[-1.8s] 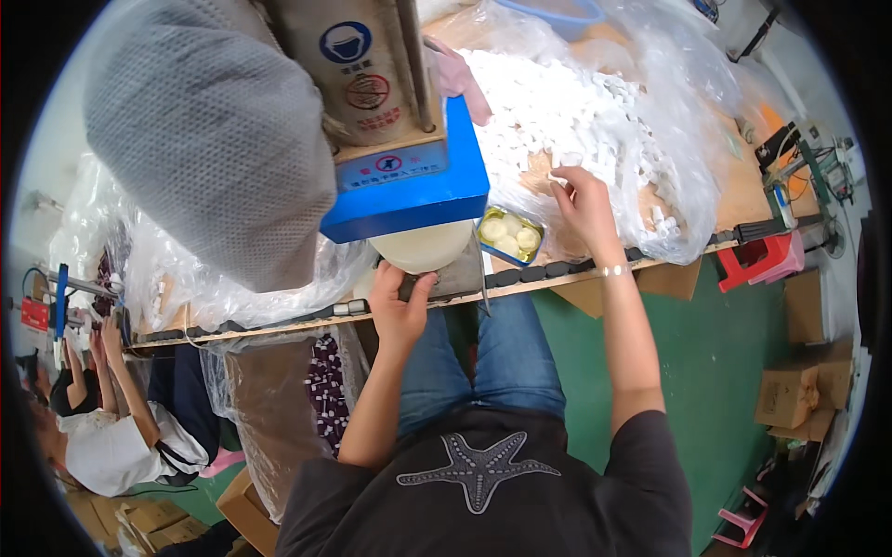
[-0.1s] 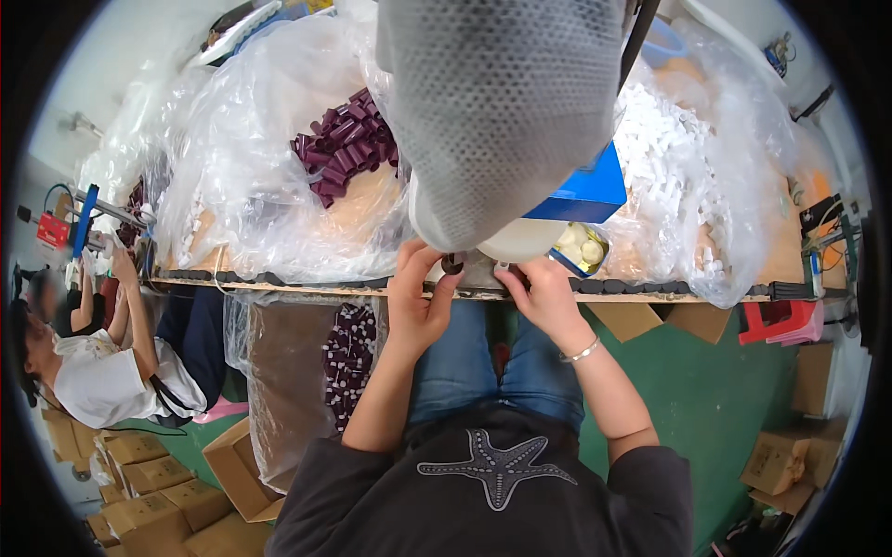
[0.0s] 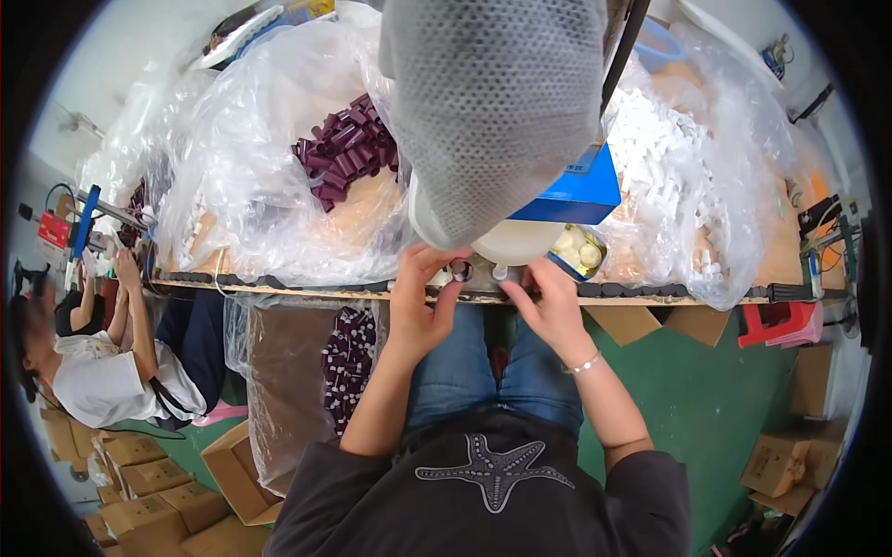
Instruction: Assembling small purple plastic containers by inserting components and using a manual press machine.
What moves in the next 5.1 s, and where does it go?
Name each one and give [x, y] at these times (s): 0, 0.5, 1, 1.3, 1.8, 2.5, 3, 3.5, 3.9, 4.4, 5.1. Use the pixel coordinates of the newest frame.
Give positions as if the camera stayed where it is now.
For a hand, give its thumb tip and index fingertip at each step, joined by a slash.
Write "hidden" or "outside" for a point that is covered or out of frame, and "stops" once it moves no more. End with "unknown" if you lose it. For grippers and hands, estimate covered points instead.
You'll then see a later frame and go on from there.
purple plastic tube: [459, 269] [485, 272] [486, 271] [477, 273] [472, 278] [473, 278] [474, 279] [475, 279] [477, 279] [421, 302] [354, 329]
left hand: [457, 278]/[455, 255] [503, 279]/[502, 261] [496, 280]/[497, 266] [494, 280]/[494, 263] [491, 277]/[490, 259] [496, 278]/[494, 264] [501, 280]/[497, 268] [500, 282]/[497, 267] [497, 276]/[500, 263] [479, 300]/[460, 266] [361, 343]/[356, 324]
right hand: [510, 286]/[517, 262] [534, 322]/[534, 295] [529, 333]/[529, 317] [581, 320]/[586, 307] [703, 257]/[705, 249] [695, 250]/[697, 238] [597, 261]/[586, 248] [536, 259]/[530, 241] [500, 272]/[504, 258] [561, 341]/[585, 297] [609, 174]/[615, 173]

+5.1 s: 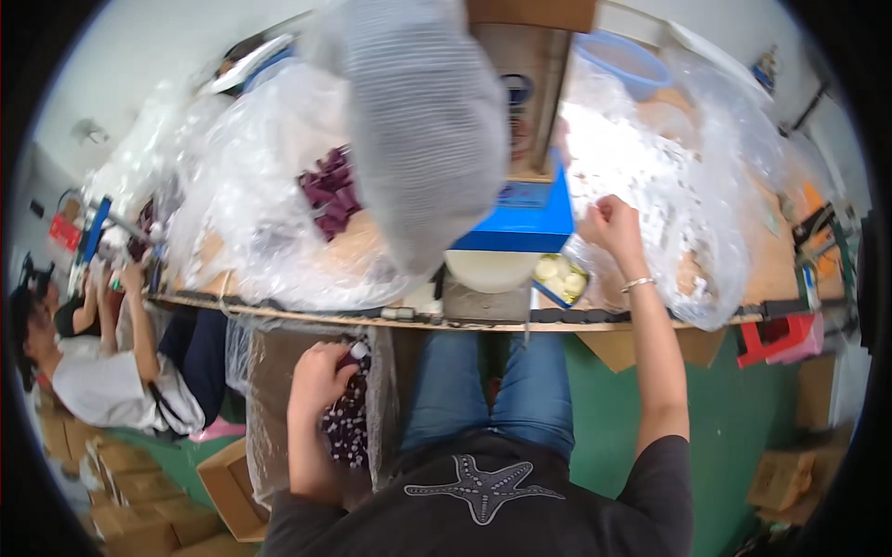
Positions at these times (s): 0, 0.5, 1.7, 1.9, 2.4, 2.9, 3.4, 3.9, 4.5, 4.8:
purple plastic tube: hidden hidden [352, 238] [350, 235] [430, 298] [439, 312] [477, 310] [471, 310] [467, 312] [470, 305]
left hand: [356, 370]/[352, 352] [345, 236]/[337, 216] [358, 238]/[354, 217] [358, 242]/[352, 221] [431, 310]/[423, 285] [461, 307]/[454, 287] [496, 308]/[477, 310] [497, 305]/[483, 287] [490, 309]/[479, 297] [488, 309]/[479, 294]
right hand: [592, 206]/[598, 204] [603, 214]/[607, 216] [485, 308]/[494, 302] [482, 308]/[495, 306] [497, 329]/[503, 306] [497, 374]/[490, 360] [496, 376]/[490, 363] [490, 387]/[483, 374] [492, 387]/[488, 379] [495, 391]/[491, 383]

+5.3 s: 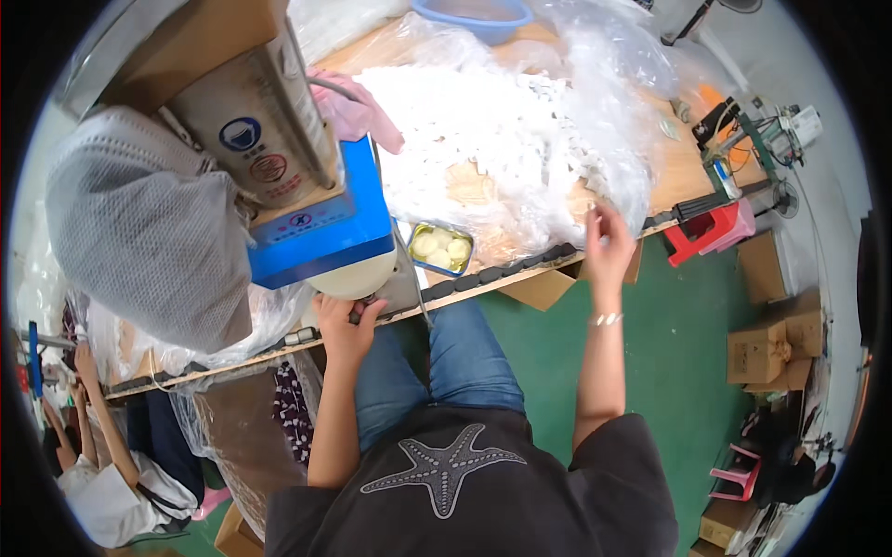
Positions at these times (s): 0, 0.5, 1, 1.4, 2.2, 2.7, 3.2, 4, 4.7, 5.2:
purple plastic tube: [227, 290] [227, 290] [227, 290] [227, 290] [227, 290] [227, 290] [227, 290] [301, 328] [354, 304] [358, 308]
left hand: [383, 302]/[370, 295] [385, 300]/[374, 297] [390, 303]/[379, 296] [391, 301]/[381, 293] [378, 331]/[348, 308] [369, 291]/[358, 274] [252, 357]/[238, 353] [321, 326]/[305, 305] [366, 308]/[370, 288] [381, 300]/[376, 285]
right hand: [592, 215]/[596, 208] [602, 199]/[615, 206] [468, 251]/[469, 248] [405, 282]/[405, 267] [452, 332]/[449, 309] [481, 160]/[496, 158] [497, 151]/[504, 148] [381, 304]/[393, 293] [528, 255]/[526, 244] [588, 210]/[598, 208]

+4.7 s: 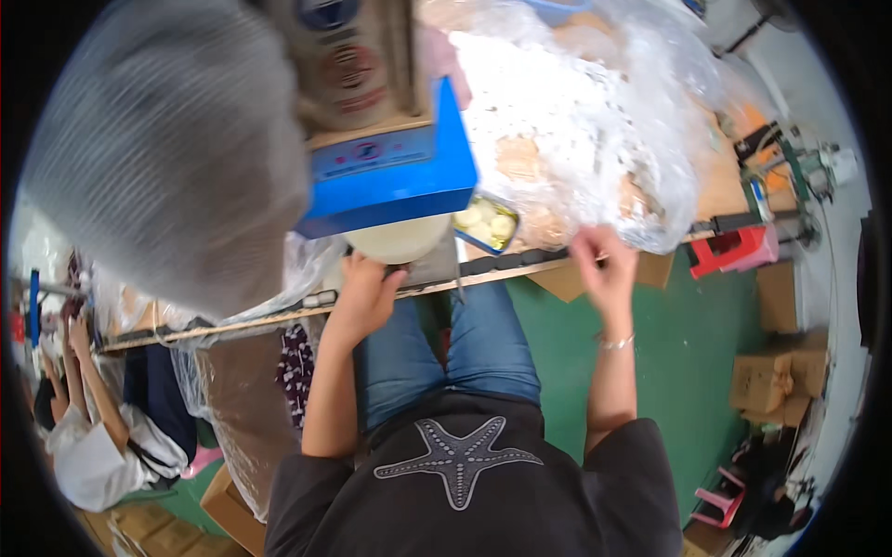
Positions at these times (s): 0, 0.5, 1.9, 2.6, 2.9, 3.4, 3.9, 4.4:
purple plastic tube: [392, 270] [396, 274] [395, 275] [391, 273] [394, 274] [398, 275] [275, 385] hidden
left hand: [399, 276]/[407, 255] [417, 269]/[415, 252] [417, 270]/[413, 248] [414, 271]/[414, 249] [412, 287]/[384, 254] [419, 270]/[408, 247] [282, 390]/[270, 392] [248, 206]/[250, 191]
right hand: [577, 244]/[578, 232] [635, 208]/[643, 208] [447, 242]/[448, 207] [413, 261]/[421, 253] [458, 277]/[464, 237] [493, 132]/[501, 126] [499, 168]/[499, 160] [414, 267]/[421, 264]

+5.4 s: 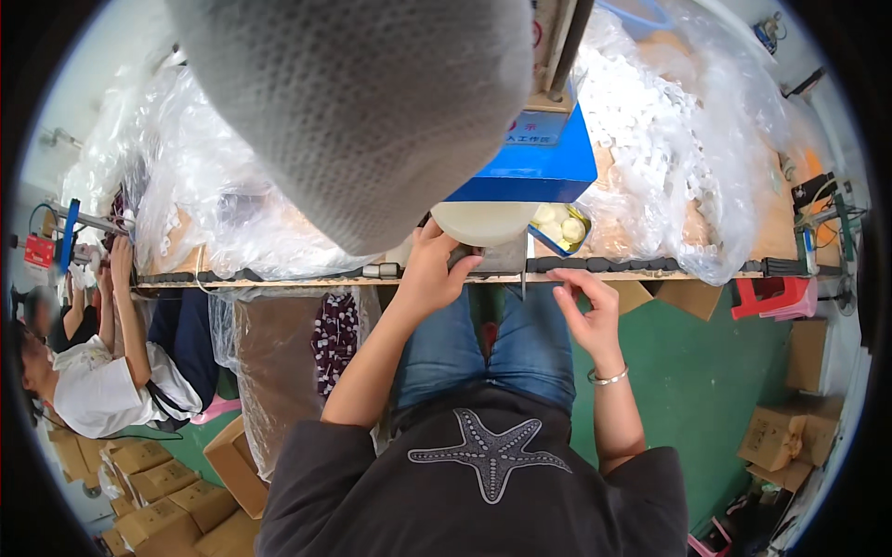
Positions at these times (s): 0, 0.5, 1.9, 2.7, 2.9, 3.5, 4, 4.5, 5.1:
purple plastic tube: [460, 256] [457, 256] [457, 258] [464, 256] [465, 255] [331, 396] hidden hidden hidden
left hand: [473, 261]/[479, 242] [468, 262]/[470, 242] [479, 261]/[475, 239] [460, 270]/[447, 241] [480, 255]/[474, 233] [337, 391]/[326, 395] [259, 197]/[252, 180] [313, 119]/[299, 105] [321, 161]/[330, 154]
right hand: [555, 290]/[554, 272] [589, 277]/[589, 266] [511, 234]/[511, 224] [596, 180]/[602, 168] [594, 145]/[593, 135] [600, 130]/[597, 115] [596, 130]/[598, 121] [603, 152]/[604, 140] [541, 252]/[545, 231]

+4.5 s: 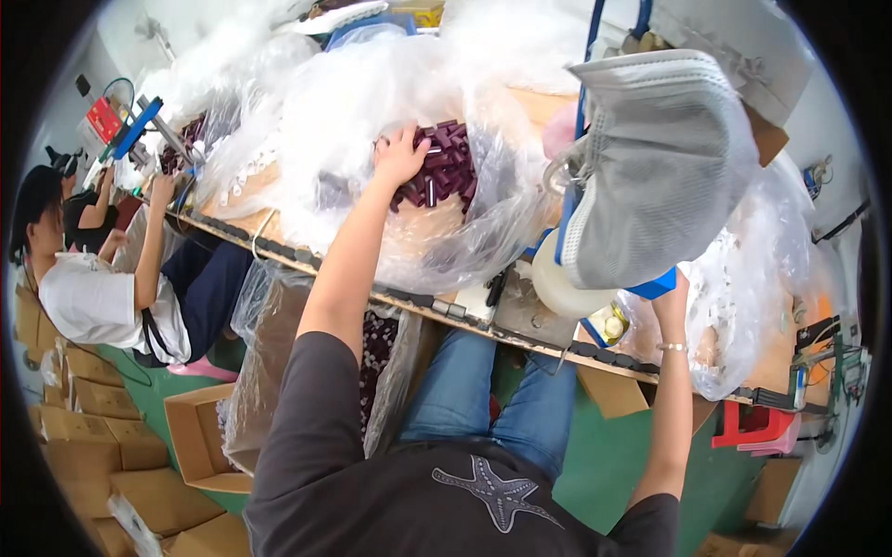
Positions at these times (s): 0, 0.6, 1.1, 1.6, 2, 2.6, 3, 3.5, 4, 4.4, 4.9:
white plastic insert: hidden [591, 327] [543, 322] [559, 391] hidden hidden hidden hidden hidden hidden hidden
purple plastic tube: hidden hidden [450, 263] [439, 249] [441, 251] [465, 271] [482, 286] [506, 307] [525, 322] stops
left hand: [435, 151]/[426, 132] [428, 190]/[437, 188] [448, 273]/[451, 247] [447, 260]/[441, 239] [447, 260]/[443, 238] [450, 266]/[444, 240] [461, 278]/[457, 251] [503, 315]/[511, 291] [538, 326]/[543, 308] stops
right hand: [656, 273]/[659, 263] [588, 337]/[597, 322] [538, 331]/[545, 322] [558, 397]/[562, 391] [634, 404]/[642, 410] [634, 285]/[637, 275] [543, 321]/[549, 316] [542, 328]/[552, 326] [584, 375]/[589, 361] [593, 382]/[596, 371] [591, 386]/[593, 377]

